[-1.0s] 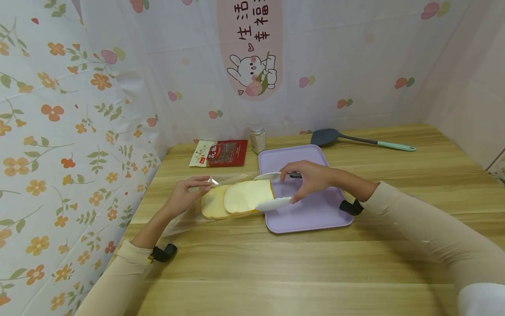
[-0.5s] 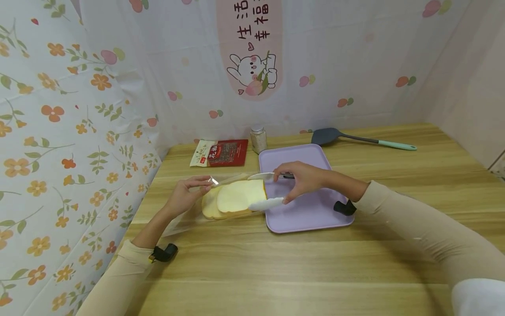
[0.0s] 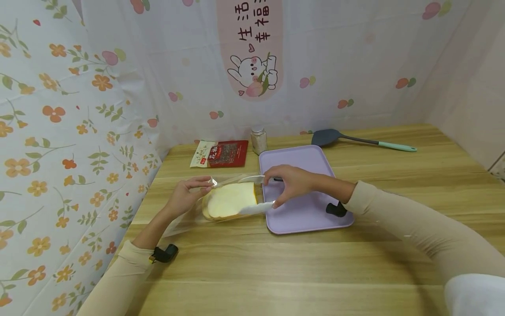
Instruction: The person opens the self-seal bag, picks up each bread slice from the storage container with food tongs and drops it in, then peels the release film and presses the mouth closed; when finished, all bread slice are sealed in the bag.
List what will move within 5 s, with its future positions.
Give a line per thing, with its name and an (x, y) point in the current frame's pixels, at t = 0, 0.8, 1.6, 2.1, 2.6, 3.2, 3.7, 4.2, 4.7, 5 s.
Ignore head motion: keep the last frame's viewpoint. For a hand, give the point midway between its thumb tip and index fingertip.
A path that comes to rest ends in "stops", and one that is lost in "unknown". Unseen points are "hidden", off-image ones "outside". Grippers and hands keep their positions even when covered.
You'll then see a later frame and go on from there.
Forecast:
white-tipped metal food tongs: (282, 191) (273, 194) (271, 194) (272, 195) (276, 195) (278, 194) (282, 196) (296, 195) (320, 191) (339, 188)
right hand: (271, 198) (263, 200) (262, 200) (263, 200) (266, 201) (270, 202) (274, 205) (287, 203) (311, 198) (329, 194)

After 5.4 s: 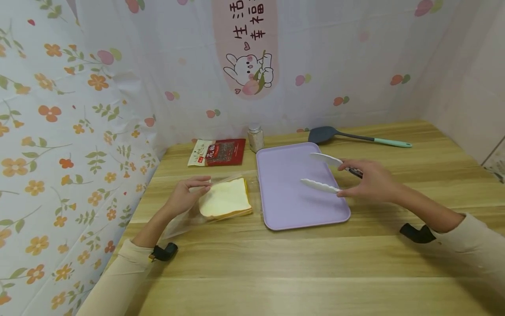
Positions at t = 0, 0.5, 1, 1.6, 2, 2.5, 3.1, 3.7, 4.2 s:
white-tipped metal food tongs: (353, 181) (372, 177) (383, 177) (388, 179) stops
left hand: (213, 187) (213, 187) (213, 188) (214, 189) (216, 189) (215, 177) (217, 171) (215, 179) (214, 182)
right hand: (342, 184) (360, 179) (369, 176) (374, 175) (377, 174) (352, 167) (282, 195) (256, 217) (253, 219)

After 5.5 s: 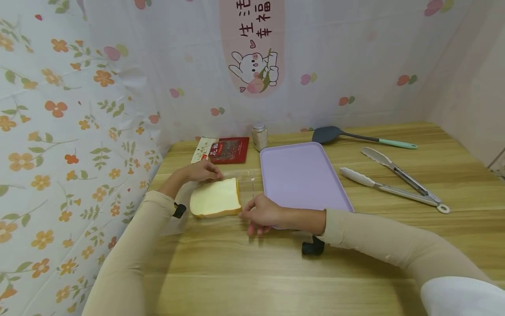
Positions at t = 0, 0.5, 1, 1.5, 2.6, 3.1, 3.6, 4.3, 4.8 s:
left hand: (223, 178) (225, 178) (227, 179) (237, 173) (252, 175) stops
right hand: (242, 220) (247, 233) (250, 235) (261, 198) (259, 178) (259, 176) (257, 177) stops

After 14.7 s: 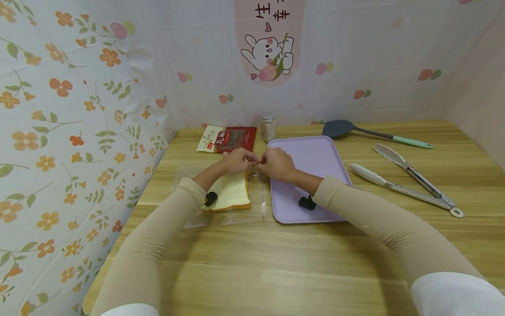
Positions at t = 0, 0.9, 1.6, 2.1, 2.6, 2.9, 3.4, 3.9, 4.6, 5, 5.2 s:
thin clear release film strip: hidden hidden hidden (263, 191) (264, 197) (266, 202) (272, 209) (283, 214) (293, 235) (326, 230) (342, 197)
right hand: (263, 166) (264, 166) (265, 167) (270, 168) (269, 180) (274, 186) (285, 198) (301, 219) (320, 247) (345, 190) (367, 154)

